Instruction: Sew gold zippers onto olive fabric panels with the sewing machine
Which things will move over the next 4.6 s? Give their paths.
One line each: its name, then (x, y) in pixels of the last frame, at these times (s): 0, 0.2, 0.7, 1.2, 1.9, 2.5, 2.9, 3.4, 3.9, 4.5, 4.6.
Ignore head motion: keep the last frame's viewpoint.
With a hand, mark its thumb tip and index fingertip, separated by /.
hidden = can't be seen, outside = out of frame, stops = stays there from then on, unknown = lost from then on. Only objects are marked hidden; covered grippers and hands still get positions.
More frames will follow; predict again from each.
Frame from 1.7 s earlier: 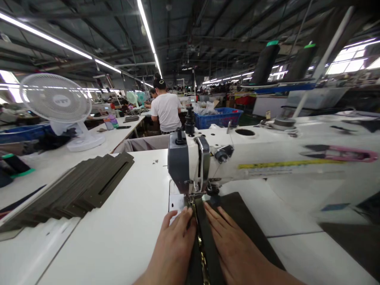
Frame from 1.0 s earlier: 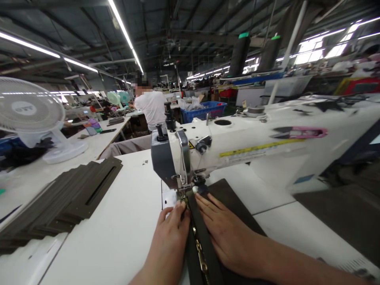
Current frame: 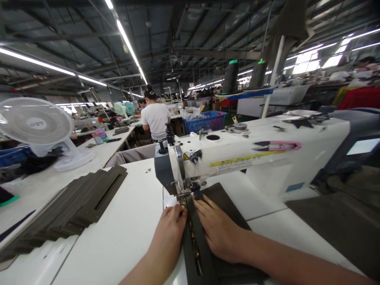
olive fabric panel with gold zipper: (214, 231) (211, 226) (215, 228) (215, 222) (211, 208) (208, 198) (201, 211) (200, 212) (201, 208) (209, 209) (210, 207)
left hand: (183, 221)/(191, 214) (182, 218)/(190, 212) (179, 235)/(189, 222) (187, 231)/(191, 223) (182, 217)/(188, 212) (178, 226)/(185, 217) (195, 247)/(197, 243) (190, 240)/(195, 245) (186, 253)/(189, 254) (183, 245)/(192, 234) (184, 241)/(193, 233)
right hand: (199, 227)/(184, 209) (200, 237)/(187, 217) (204, 280)/(191, 279) (201, 266)/(190, 270) (194, 238)/(186, 239) (189, 219)/(186, 216) (190, 205)/(190, 209) (190, 197)/(193, 204) (197, 217)/(193, 215) (206, 260)/(188, 249) (205, 259)/(187, 249)

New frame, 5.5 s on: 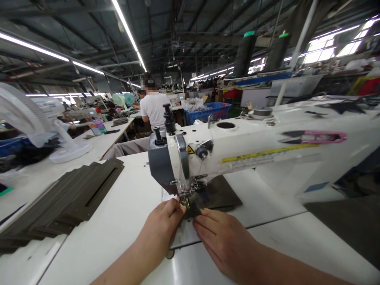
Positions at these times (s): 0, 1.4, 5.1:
olive fabric panel with gold zipper: (211, 196) (210, 191) (229, 229)
left hand: (183, 216)/(190, 213) (181, 211)/(184, 214) (183, 227)/(187, 223)
right hand: (202, 234)/(190, 230) (196, 208)/(190, 211) (224, 173)/(225, 179)

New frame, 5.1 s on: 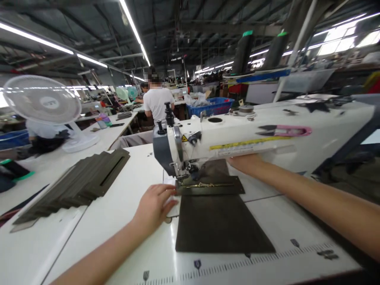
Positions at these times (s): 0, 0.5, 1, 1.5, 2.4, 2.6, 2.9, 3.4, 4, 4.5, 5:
olive fabric panel with gold zipper: (215, 204) (210, 211) (211, 209) (213, 213) (210, 206) (209, 204) (207, 206) (192, 241) (208, 217) (215, 211) (211, 222)
left hand: (179, 202)/(182, 199) (174, 190)/(177, 191) (177, 198)/(183, 194) (180, 195)/(184, 193) (176, 192)/(180, 195) (175, 192)/(179, 195) (175, 190)/(179, 193) (180, 217)/(188, 212) (180, 191)/(180, 192) (175, 204)/(177, 207) (178, 210)/(183, 208)
right hand: (215, 162)/(216, 167) (184, 199)/(187, 195) (188, 198)/(186, 186) (188, 199)/(186, 185) (193, 191)/(185, 186) (194, 191)/(185, 187) (202, 187)/(195, 181) (197, 222)/(203, 237) (151, 269)/(162, 229) unknown

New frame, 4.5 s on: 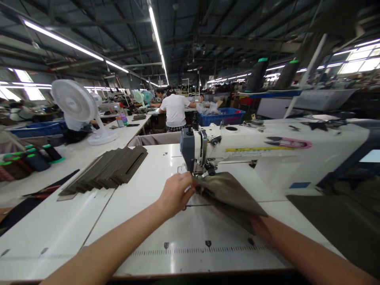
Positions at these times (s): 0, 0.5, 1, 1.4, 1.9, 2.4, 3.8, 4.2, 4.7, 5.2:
olive fabric panel with gold zipper: (227, 196) (220, 210) (216, 213) (216, 214) (219, 213) (217, 213) (219, 212) (216, 204) (216, 200) (219, 201)
left hand: (194, 188)/(196, 191) (193, 197)/(197, 196) (192, 197)/(196, 195) (191, 196)/(195, 194) (192, 195)/(195, 198) (191, 190)/(197, 187) (195, 192)/(200, 189) (192, 193)/(200, 189) (189, 192)/(198, 181) (191, 207)/(200, 201)

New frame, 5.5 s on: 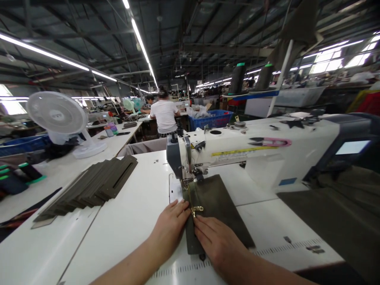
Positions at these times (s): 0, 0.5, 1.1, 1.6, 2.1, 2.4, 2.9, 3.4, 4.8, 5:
olive fabric panel with gold zipper: (213, 211) (211, 205) (207, 196) (206, 190) (206, 195) (208, 192) (207, 187) (203, 185) (207, 180) (206, 180)
left hand: (183, 219)/(193, 211) (184, 213)/(194, 208) (185, 202)/(192, 198) (183, 206)/(190, 198) (184, 206)/(190, 197) (182, 211)/(191, 199) (182, 206)/(191, 197) (186, 198)/(182, 198) (184, 194)/(187, 196) (185, 193)/(187, 195)
right hand: (201, 235)/(191, 230) (202, 231)/(191, 225) (200, 215)/(189, 210) (196, 202)/(193, 197) (192, 182)/(195, 187) (196, 212)/(191, 199) (197, 210)/(189, 197) (192, 188)/(195, 195) (196, 191)/(189, 193) (196, 190)/(189, 193)

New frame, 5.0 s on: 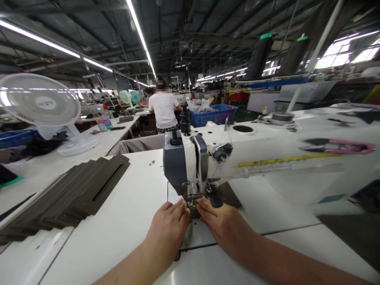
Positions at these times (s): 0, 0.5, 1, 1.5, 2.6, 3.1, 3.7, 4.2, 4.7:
olive fabric panel with gold zipper: (218, 196) (218, 195) (220, 193) (212, 195) (233, 237) (231, 223) (230, 231) (230, 232) (225, 227)
left hand: (189, 214)/(191, 215) (185, 212)/(189, 214) (187, 209)/(188, 213) (190, 220)/(191, 215) (180, 259)/(178, 261) outside/(284, 284) (184, 225)/(188, 215) (187, 216)/(191, 219) (187, 210)/(189, 213)
right hand: (205, 210)/(194, 213) (202, 208)/(192, 208) (202, 206)/(193, 209) (223, 210)/(221, 210) unknown

